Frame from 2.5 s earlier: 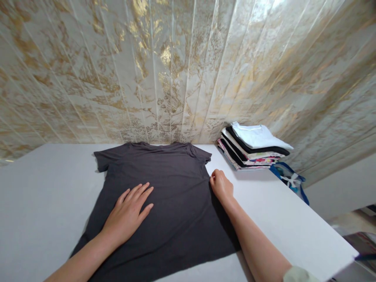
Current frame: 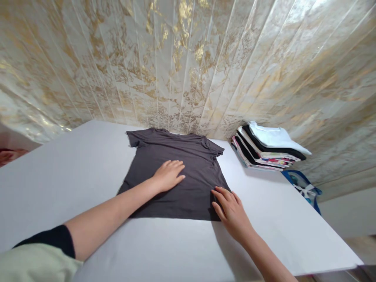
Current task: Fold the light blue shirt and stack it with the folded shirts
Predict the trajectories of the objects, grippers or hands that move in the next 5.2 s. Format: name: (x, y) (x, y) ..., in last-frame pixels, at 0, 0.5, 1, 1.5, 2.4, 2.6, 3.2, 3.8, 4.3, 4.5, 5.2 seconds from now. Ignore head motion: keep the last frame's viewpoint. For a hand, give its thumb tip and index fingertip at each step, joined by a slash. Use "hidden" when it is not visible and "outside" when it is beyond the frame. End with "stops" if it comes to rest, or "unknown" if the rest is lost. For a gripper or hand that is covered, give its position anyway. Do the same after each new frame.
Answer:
left hand: (183, 176)/(183, 167) (137, 207)/(137, 204) (122, 196)/(119, 192) (117, 204)/(116, 201) (161, 170)/(163, 166) (162, 175)/(163, 166) (168, 201)/(175, 191) (165, 222)/(172, 216) (175, 190)/(179, 180) (172, 183)/(174, 171) (171, 158)/(172, 150)
right hand: (213, 203)/(210, 192) (196, 198)/(192, 185) (179, 196)/(175, 185) (132, 165)/(133, 154) (158, 191)/(161, 175) (200, 193)/(202, 177) (180, 226)/(174, 204) (192, 228)/(185, 216) (184, 199)/(181, 185) (183, 185)/(186, 171) (179, 161)/(181, 152)

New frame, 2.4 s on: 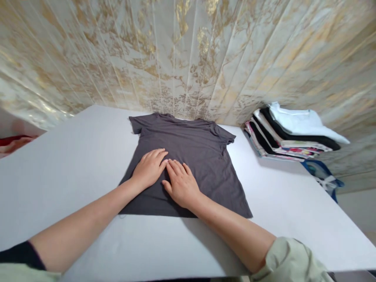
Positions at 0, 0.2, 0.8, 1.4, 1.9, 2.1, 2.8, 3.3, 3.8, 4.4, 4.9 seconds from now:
dark gray T-shirt: (183, 158) (183, 158) (183, 158) (182, 159) (181, 160) (181, 160) (181, 160) (181, 160) (180, 161) (178, 169) (178, 177)
left hand: (165, 159)/(168, 154) (167, 164)/(168, 154) (174, 192)/(181, 181) (171, 214)/(178, 207) (181, 180)/(185, 170) (178, 172)/(180, 159) (176, 145)/(177, 136) (169, 142)/(166, 131) (150, 181)/(151, 163) (137, 183)/(133, 188) (150, 151)/(147, 152)
right hand: (164, 181)/(166, 164) (208, 183)/(210, 167) (187, 217)/(180, 195) (200, 220)/(192, 208) (191, 190)/(187, 175) (190, 175)/(193, 160) (186, 149)/(188, 139) (199, 149)/(204, 140) (225, 184)/(226, 169) (237, 205)/(240, 213) (216, 161)/(217, 161)

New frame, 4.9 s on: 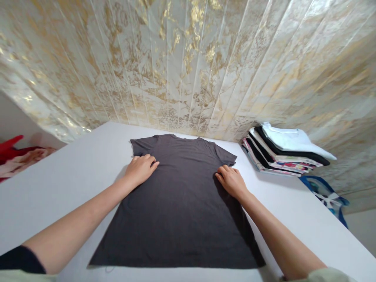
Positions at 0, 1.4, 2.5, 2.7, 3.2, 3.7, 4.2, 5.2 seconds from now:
dark gray T-shirt: (182, 188) (180, 180) (180, 180) (180, 180) (180, 180) (180, 180) (180, 180) (184, 178)
left hand: (158, 163)/(155, 164) (186, 190)/(189, 176) (186, 190)/(190, 175) (186, 190)/(190, 176) (186, 185)/(189, 173) (177, 140)/(173, 136) (189, 144)/(188, 140) (189, 145)/(186, 140)
right hand: (217, 174)/(218, 174) (174, 151)/(173, 144) (175, 143)/(177, 138) (200, 146)/(201, 141) (196, 149)/(199, 143) (198, 148)/(201, 143) (192, 149)/(194, 143) (216, 143)/(214, 140)

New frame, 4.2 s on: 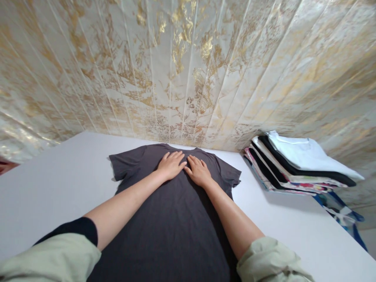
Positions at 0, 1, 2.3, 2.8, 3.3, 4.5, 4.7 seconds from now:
left hand: (183, 161)/(181, 154) (182, 162)/(179, 154) (182, 162)/(178, 153) (235, 200)/(231, 185) (233, 200)/(230, 184) (230, 200)/(231, 188) (231, 201)/(231, 188)
right hand: (186, 166)/(188, 157) (214, 155)/(212, 152) (235, 173)/(239, 174) (239, 170)/(238, 170) (242, 171)/(239, 168) (239, 169)/(240, 172) (233, 174)/(235, 172)

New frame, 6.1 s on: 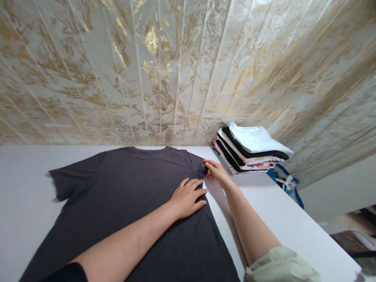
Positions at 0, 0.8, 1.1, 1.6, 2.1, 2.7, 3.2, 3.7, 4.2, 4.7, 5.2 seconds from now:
left hand: (205, 202)/(208, 192) (195, 186)/(197, 178) (197, 189)/(198, 180) (197, 191)/(198, 179) (201, 197)/(204, 186) (196, 184)/(195, 173) (198, 189)/(197, 177) (192, 178)/(194, 171) (182, 170)/(188, 166) (175, 165)/(178, 157) (181, 154)/(178, 153)
right hand: (205, 164)/(202, 161) (205, 167)/(208, 173) (203, 174)/(199, 165) (202, 172)/(197, 164) (206, 168)/(202, 164) (211, 165)/(212, 161) (208, 156)/(207, 156) (204, 159)/(205, 160) (188, 155)/(188, 161) (191, 179)/(190, 179) (187, 181)/(186, 180)

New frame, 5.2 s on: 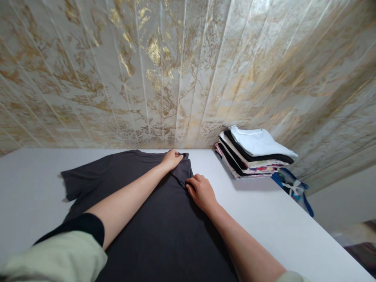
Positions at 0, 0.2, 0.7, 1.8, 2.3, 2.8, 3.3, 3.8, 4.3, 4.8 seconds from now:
dark gray T-shirt: (145, 212) (145, 212) (144, 210) (146, 212) (147, 212) (148, 212) (146, 212) (146, 213) (150, 219) (150, 219)
left hand: (183, 157)/(180, 156) (190, 158)/(187, 160) (188, 156)/(188, 154) (178, 179)/(184, 179) (182, 185)/(186, 178) (172, 174)/(177, 169) (192, 167)/(190, 159) (195, 175)/(194, 166) (194, 201)/(193, 184) (116, 196)/(115, 182)
right hand: (189, 185)/(187, 184) (188, 186)/(186, 185) (191, 182)/(189, 181) (196, 177)/(196, 180) (193, 183)/(191, 183) (190, 182)/(190, 185) (197, 182)/(195, 183) (202, 175)/(199, 177) (194, 181)/(190, 175) (193, 183)/(189, 177)

